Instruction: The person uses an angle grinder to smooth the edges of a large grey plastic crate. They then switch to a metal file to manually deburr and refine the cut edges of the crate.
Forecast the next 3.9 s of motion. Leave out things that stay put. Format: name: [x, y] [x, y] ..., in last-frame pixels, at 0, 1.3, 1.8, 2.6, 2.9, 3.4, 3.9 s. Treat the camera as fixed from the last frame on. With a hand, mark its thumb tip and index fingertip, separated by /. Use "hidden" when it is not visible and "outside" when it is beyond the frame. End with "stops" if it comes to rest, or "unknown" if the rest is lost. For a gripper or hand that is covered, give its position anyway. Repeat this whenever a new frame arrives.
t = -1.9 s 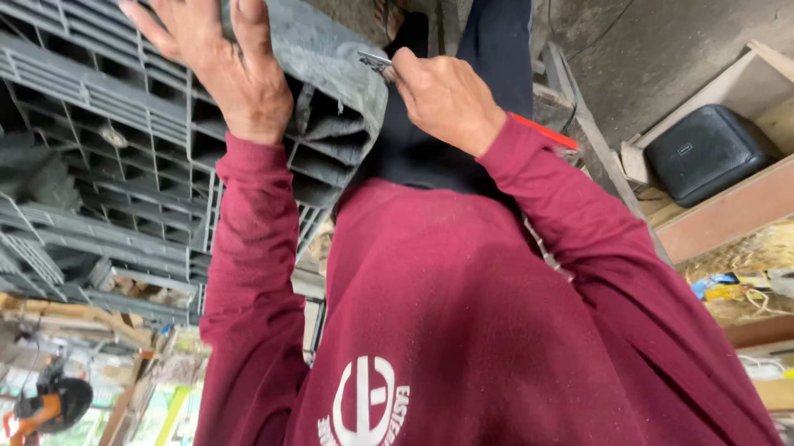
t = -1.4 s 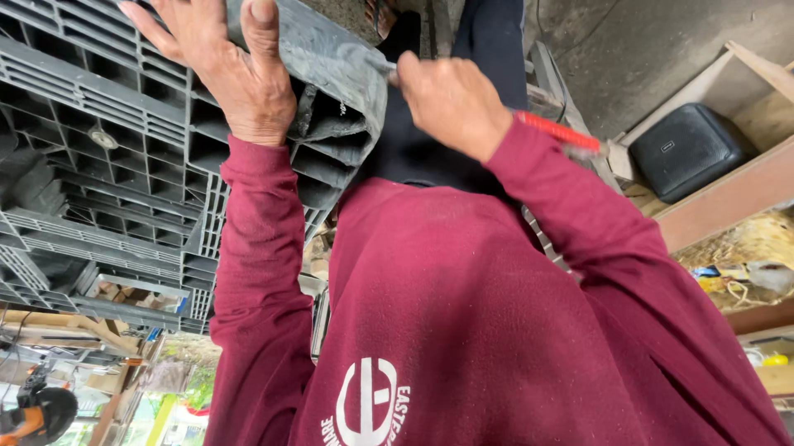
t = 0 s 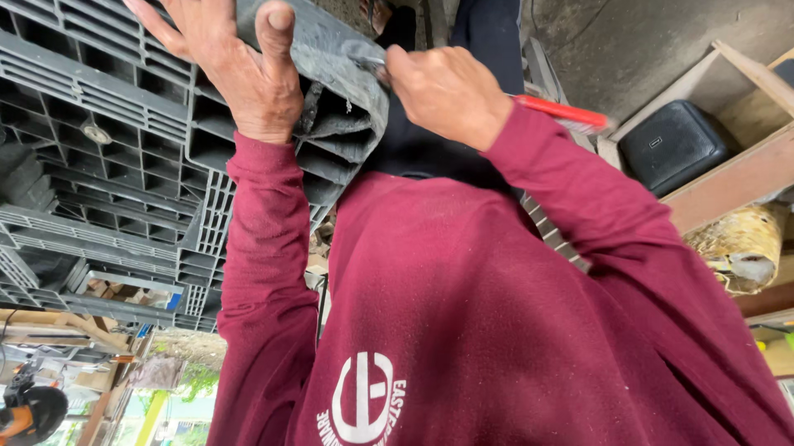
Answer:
left hand: [290, 20]/outside [301, 32]/outside [294, 32]/outside [288, 33]/outside [279, 34]/outside [287, 36]/outside [288, 43]/outside
right hand: [389, 81]/[412, 81] [376, 63]/[402, 63] [371, 65]/[390, 64] [394, 68]/[406, 69] [378, 77]/[400, 77] [369, 67]/[393, 66] [375, 87]/[401, 86]

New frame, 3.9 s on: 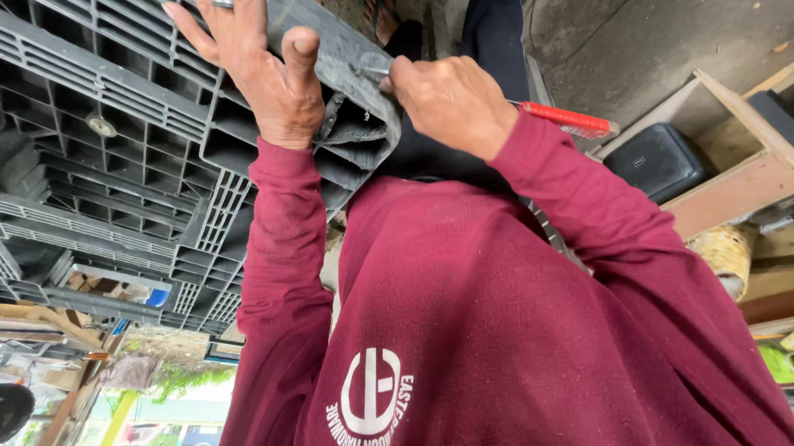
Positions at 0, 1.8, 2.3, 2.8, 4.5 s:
metal scraping blade with red handle: [531, 110] [424, 49] [544, 131] [540, 153] [551, 121]
right hand: [390, 91]/[415, 92] [426, 56]/[437, 67] [422, 93]/[444, 99] [428, 98]/[443, 105] [434, 78]/[453, 85]

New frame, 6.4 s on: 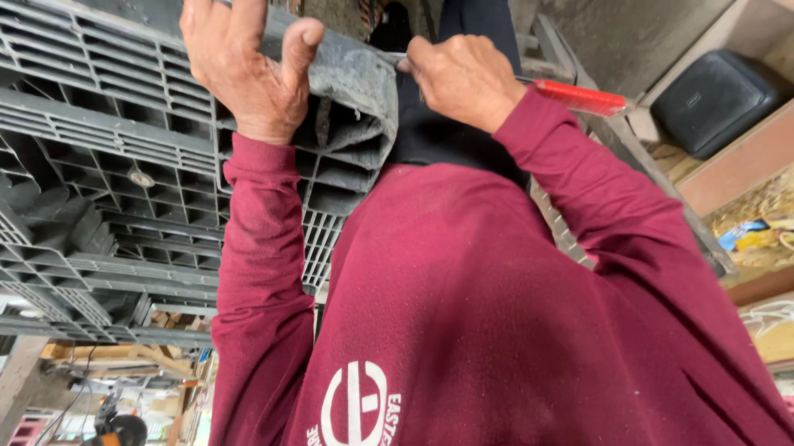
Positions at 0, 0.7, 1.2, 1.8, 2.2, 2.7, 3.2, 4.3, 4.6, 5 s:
metal scraping blade with red handle: [542, 88] [534, 98] [544, 89] [538, 83] [527, 65] [535, 56] [526, 50] [527, 60] [507, 84] [461, 70]
right hand: [406, 65]/[421, 68] [395, 82]/[417, 83] [392, 90]/[421, 90] [393, 83]/[420, 84] [381, 61]/[407, 58] [387, 56]/[411, 55] [383, 56]/[405, 52] [377, 77]/[399, 70] outside/[470, 14] [453, 31]/[448, 53]

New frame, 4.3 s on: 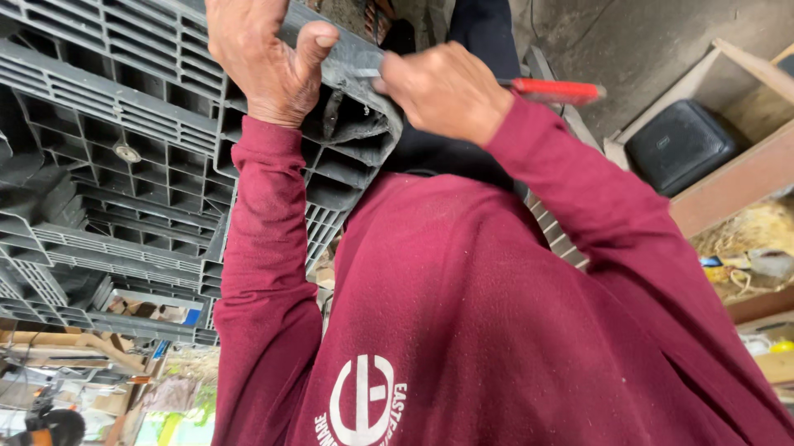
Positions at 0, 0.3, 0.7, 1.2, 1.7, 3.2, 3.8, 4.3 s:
metal scraping blade with red handle: [519, 85] [500, 105] [460, 89] [429, 51] [437, 53] [552, 142] [454, 57] [443, 95]
left hand: [332, 36]/outside [353, 24]/[330, 15] [417, 126]/[411, 114] [335, 50]/outside [329, 54]/outside [338, 57]/outside stops
right hand: [384, 88]/[405, 83] [481, 23]/[472, 41] [455, 54]/[449, 73] [435, 59]/[447, 69] [440, 57]/[456, 69] [435, 74]/[454, 81] [452, 72]/[466, 86] [441, 102]/[452, 112]

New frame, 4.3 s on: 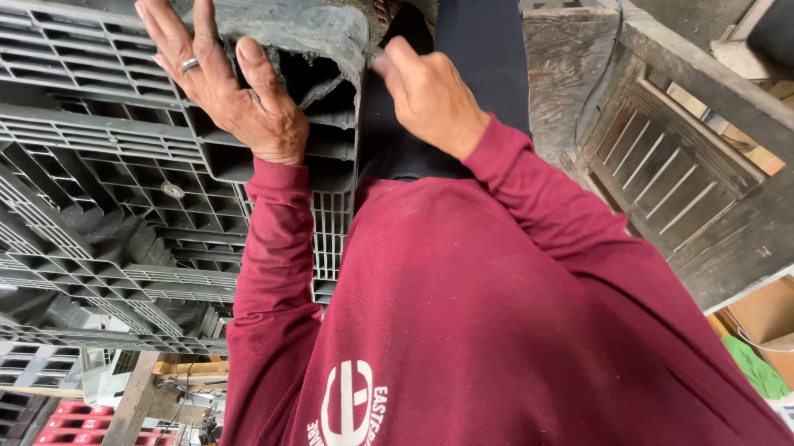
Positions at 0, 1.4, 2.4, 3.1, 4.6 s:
metal scraping blade with red handle: [377, 58] [388, 25] [560, 95] [554, 75] [547, 62]
right hand: [376, 66]/[394, 73] [394, 30]/[408, 44] [381, 40]/[404, 43] [383, 49]/[409, 50] [372, 12]/[395, 17]

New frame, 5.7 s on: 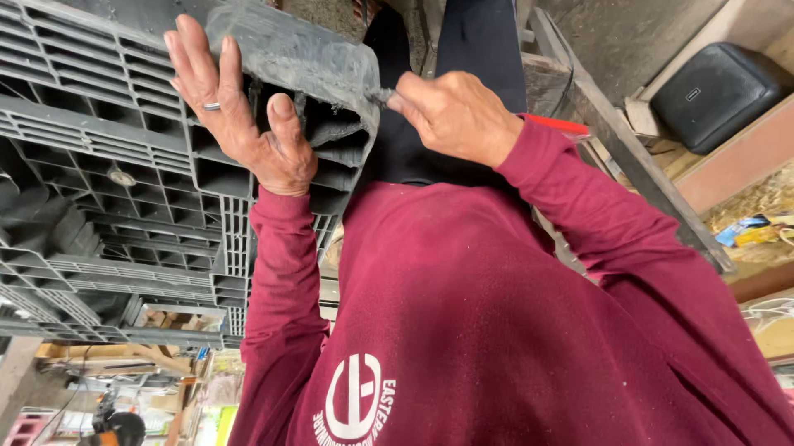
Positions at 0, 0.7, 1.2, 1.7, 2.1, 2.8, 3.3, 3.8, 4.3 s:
metal scraping blade with red handle: [533, 120] [546, 111] [473, 84] [467, 56] outside outside outside outside outside
left hand: [281, 104]/[231, 48] [282, 111]/[234, 56] [359, 118]/[306, 82] [458, 154]/[415, 110] [455, 53]/outside [394, 32]/[426, 5] [393, 46]/[429, 7] [430, 61]/[452, 17] [440, 55]/[455, 28]
right hand: [394, 99]/[416, 101] [377, 78]/[399, 76] [458, 16]/[457, 37] [461, 53]/[446, 58] [454, 24]/[440, 21] outside outside outside outside

